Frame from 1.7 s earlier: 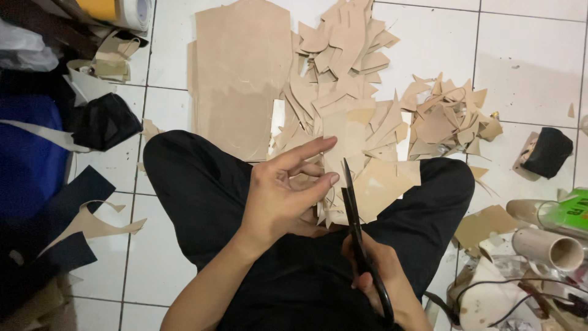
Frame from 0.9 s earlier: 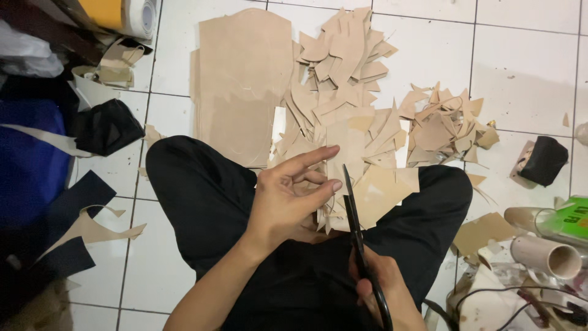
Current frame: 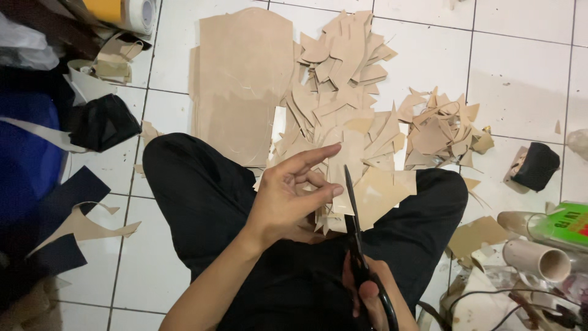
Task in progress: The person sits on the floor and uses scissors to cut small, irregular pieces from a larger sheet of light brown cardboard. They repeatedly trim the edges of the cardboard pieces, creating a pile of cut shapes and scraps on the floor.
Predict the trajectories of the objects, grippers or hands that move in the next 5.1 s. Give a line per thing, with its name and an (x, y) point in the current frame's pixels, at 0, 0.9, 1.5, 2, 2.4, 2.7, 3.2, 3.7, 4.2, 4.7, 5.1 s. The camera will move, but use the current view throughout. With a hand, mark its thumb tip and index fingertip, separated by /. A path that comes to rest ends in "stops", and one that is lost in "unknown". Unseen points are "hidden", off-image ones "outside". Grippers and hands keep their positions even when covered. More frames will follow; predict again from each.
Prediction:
black scissors: (360, 253) (361, 253) (357, 246) (381, 228) (385, 234) (423, 233) (439, 243) (454, 216) (465, 204) (467, 196) (363, 258)
light brown cardboard sheet: (379, 196) (379, 196) (379, 196) (379, 196) (379, 196) (379, 196) (380, 195) (373, 212) (370, 199) (369, 178) (366, 134)
small cardboard strip: (341, 179) (347, 191) (350, 195) (111, 137) hidden hidden hidden hidden hidden hidden hidden
left hand: (340, 190)/(338, 149) (347, 199)/(341, 158) (351, 201)/(346, 163) (113, 146)/(106, 146) (159, 182)/(160, 181) (218, 152)/(221, 151) (364, 191)/(367, 184) (362, 219)/(368, 221) (332, 195)/(337, 180) (336, 197)/(327, 141) (343, 169)/(345, 121)
right hand: (372, 276)/(345, 285) (365, 278)/(345, 284) (347, 263)/(343, 268) (382, 249)/(361, 254) (383, 247)/(364, 260) (409, 240)/(400, 245) (420, 249)/(414, 251) (382, 225)/(402, 222) (402, 210)/(421, 203) (403, 197)/(428, 194) (363, 285)/(340, 262)

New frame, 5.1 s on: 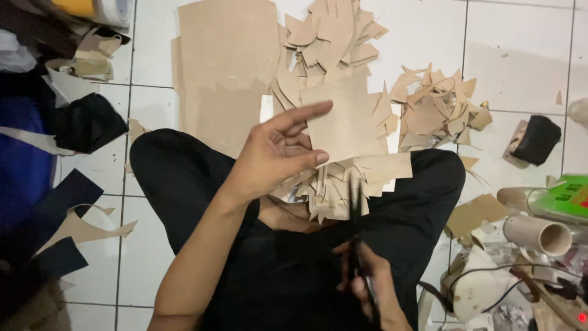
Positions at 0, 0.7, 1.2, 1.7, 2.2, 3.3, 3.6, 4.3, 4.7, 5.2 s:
black scissors: (356, 246) (363, 232) (363, 232) (364, 233) (363, 231) (362, 230) (362, 229) (363, 223) (361, 219) (353, 220)
light brown cardboard sheet: (338, 122) (370, 150) (371, 150) (373, 152) (374, 150) (374, 157) (370, 157) (369, 160) (371, 165) (360, 136)
small cardboard strip: hidden hidden hidden hidden hidden hidden hidden hidden (352, 171) (310, 178)
left hand: (326, 159)/(326, 108) (357, 184)/(362, 130) (360, 184)/(365, 129) (360, 185)/(367, 133) (360, 185)/(367, 133) (357, 187)/(362, 126) (355, 188)/(362, 127) (357, 196)/(361, 133) (355, 192)/(360, 132) (329, 155)/(324, 162)
right hand: (356, 275)/(334, 251) (373, 274)/(341, 253) (367, 272)/(342, 247) (369, 275)/(338, 243) (366, 273)/(342, 252) (363, 270)/(343, 258) (359, 269)/(349, 264) (360, 258)/(346, 245) (345, 237)/(346, 242) (361, 256)/(341, 245)

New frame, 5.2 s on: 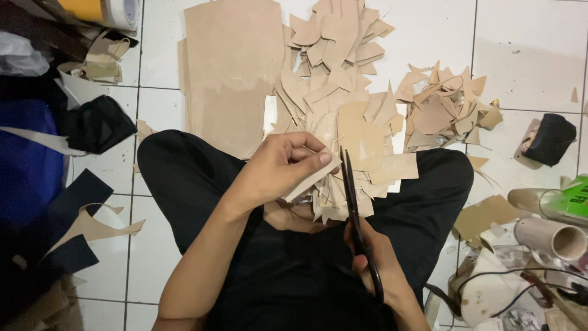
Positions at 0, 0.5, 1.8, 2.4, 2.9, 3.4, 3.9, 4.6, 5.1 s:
black scissors: (356, 221) (353, 225) (413, 192) (421, 186) (352, 231) stops
small cardboard strip: (312, 178) (312, 184) (320, 170) (342, 171) (325, 147) (330, 149) (332, 152) stops
left hand: (331, 155)/(326, 162) (334, 165)/(325, 174) (348, 187)/(365, 204) (342, 193)/(340, 162) (323, 172)/(324, 135) (328, 177)/(329, 141) (330, 176)/(332, 142) (332, 178)/(334, 142) (325, 164)/(324, 129)
right hand: (364, 257)/(344, 245) (358, 263)/(349, 251) (370, 215)/(369, 208) (363, 200)/(375, 197) (352, 256)/(331, 238) (357, 260)/(338, 249) (366, 267)/(335, 252) (357, 260)/(347, 264) (364, 274)/(349, 271)

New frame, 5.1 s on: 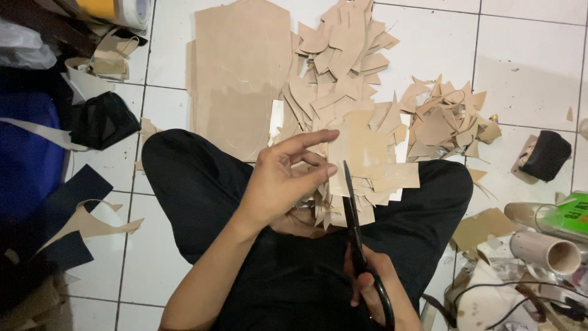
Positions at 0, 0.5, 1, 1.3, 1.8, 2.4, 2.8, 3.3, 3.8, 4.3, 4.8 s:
black scissors: (356, 239) (359, 238) (360, 236) (360, 233) (358, 231) (361, 232) (365, 226) (350, 246) (350, 245) (354, 245) (394, 232)
small cardboard strip: (339, 161) (344, 174) (352, 184) (352, 185) (355, 186) (361, 200) (335, 200) (317, 190) (318, 189) (318, 188) (216, 150)
left hand: (334, 171)/(334, 136) (341, 183)/(341, 146) (348, 195)/(348, 159) (350, 194)/(348, 157) (353, 195)/(349, 158) (358, 206)/(355, 169) (341, 189)/(333, 150) (327, 189)/(325, 196) (329, 190)/(327, 197) (328, 188)/(326, 195) (212, 127)/(210, 120)
right hand: (368, 281)/(350, 278) (370, 270)/(348, 278) (370, 265)/(335, 266) (368, 263)/(341, 264) (355, 256)/(341, 254) (357, 260)/(339, 251) (355, 248)/(344, 245) (358, 280)/(348, 276) (357, 279)/(353, 275) (362, 283)/(363, 276) (398, 260)/(378, 252)

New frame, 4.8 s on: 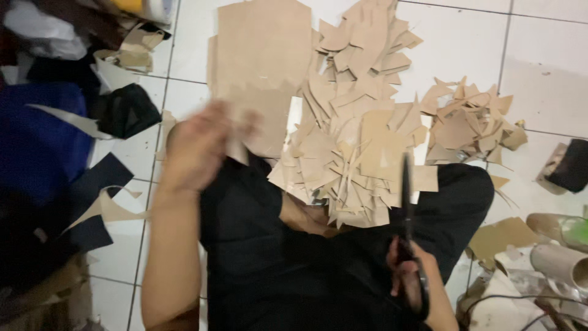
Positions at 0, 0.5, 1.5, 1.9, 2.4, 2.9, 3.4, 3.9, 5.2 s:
black scissors: (408, 234) (389, 234) (434, 239) (438, 237) (454, 188) (448, 202) (377, 243) (380, 238) (382, 239)
light brown cardboard sheet: (385, 145) (385, 145) (386, 151) (381, 118) (380, 186) (364, 140) (399, 146) (403, 151) (413, 163)
small cardboard strip: (235, 143) (137, 135) hidden hidden hidden hidden hidden hidden hidden
left hand: (233, 120)/(231, 114) (132, 133)/(133, 131) (387, 184)/(394, 137) (389, 124)/(393, 106) (322, 195)/(355, 164) (345, 170)/(348, 136) (372, 182)/(378, 136) (380, 187)/(384, 140) (382, 200)/(390, 151)
right hand: (412, 262)/(391, 254) (391, 254)/(374, 261) (416, 249)/(429, 247) (418, 248)/(427, 244) (386, 206)/(412, 197) (444, 230)/(410, 203) (372, 272)/(351, 242) (376, 270)/(359, 252) (378, 276)/(361, 256)

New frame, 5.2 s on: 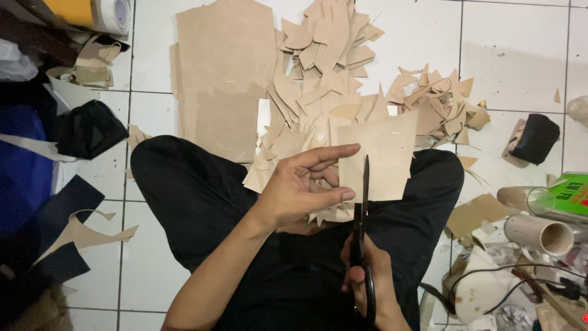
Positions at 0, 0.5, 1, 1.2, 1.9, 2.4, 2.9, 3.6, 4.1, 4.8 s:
black scissors: (361, 234) (364, 233) (365, 232) (367, 229) (352, 226) (349, 227) (355, 226) (393, 180) (361, 239) (361, 240)
light brown cardboard sheet: (377, 159) (385, 173) (379, 171) (381, 169) (382, 182) stops
small cardboard strip: hidden hidden hidden hidden (304, 174) (309, 185) (311, 171) (351, 209) (306, 183) (318, 180)
left hand: (352, 198)/(356, 149) (356, 208)/(358, 146) (357, 210)/(359, 149) (359, 215)/(363, 154) (316, 156)/(314, 149) (331, 169)/(326, 175) (328, 166)/(327, 162) (352, 210)/(350, 207) (330, 182)/(325, 191) (334, 176)/(329, 187)
right hand: (359, 272)/(344, 253) (356, 262)/(342, 246) (360, 267)/(344, 250) (366, 267)/(347, 249) (355, 261)/(339, 247) (358, 260)/(346, 253) (354, 252)/(348, 254) (341, 213)/(366, 206) (363, 270)/(341, 245) (378, 282)/(364, 268)

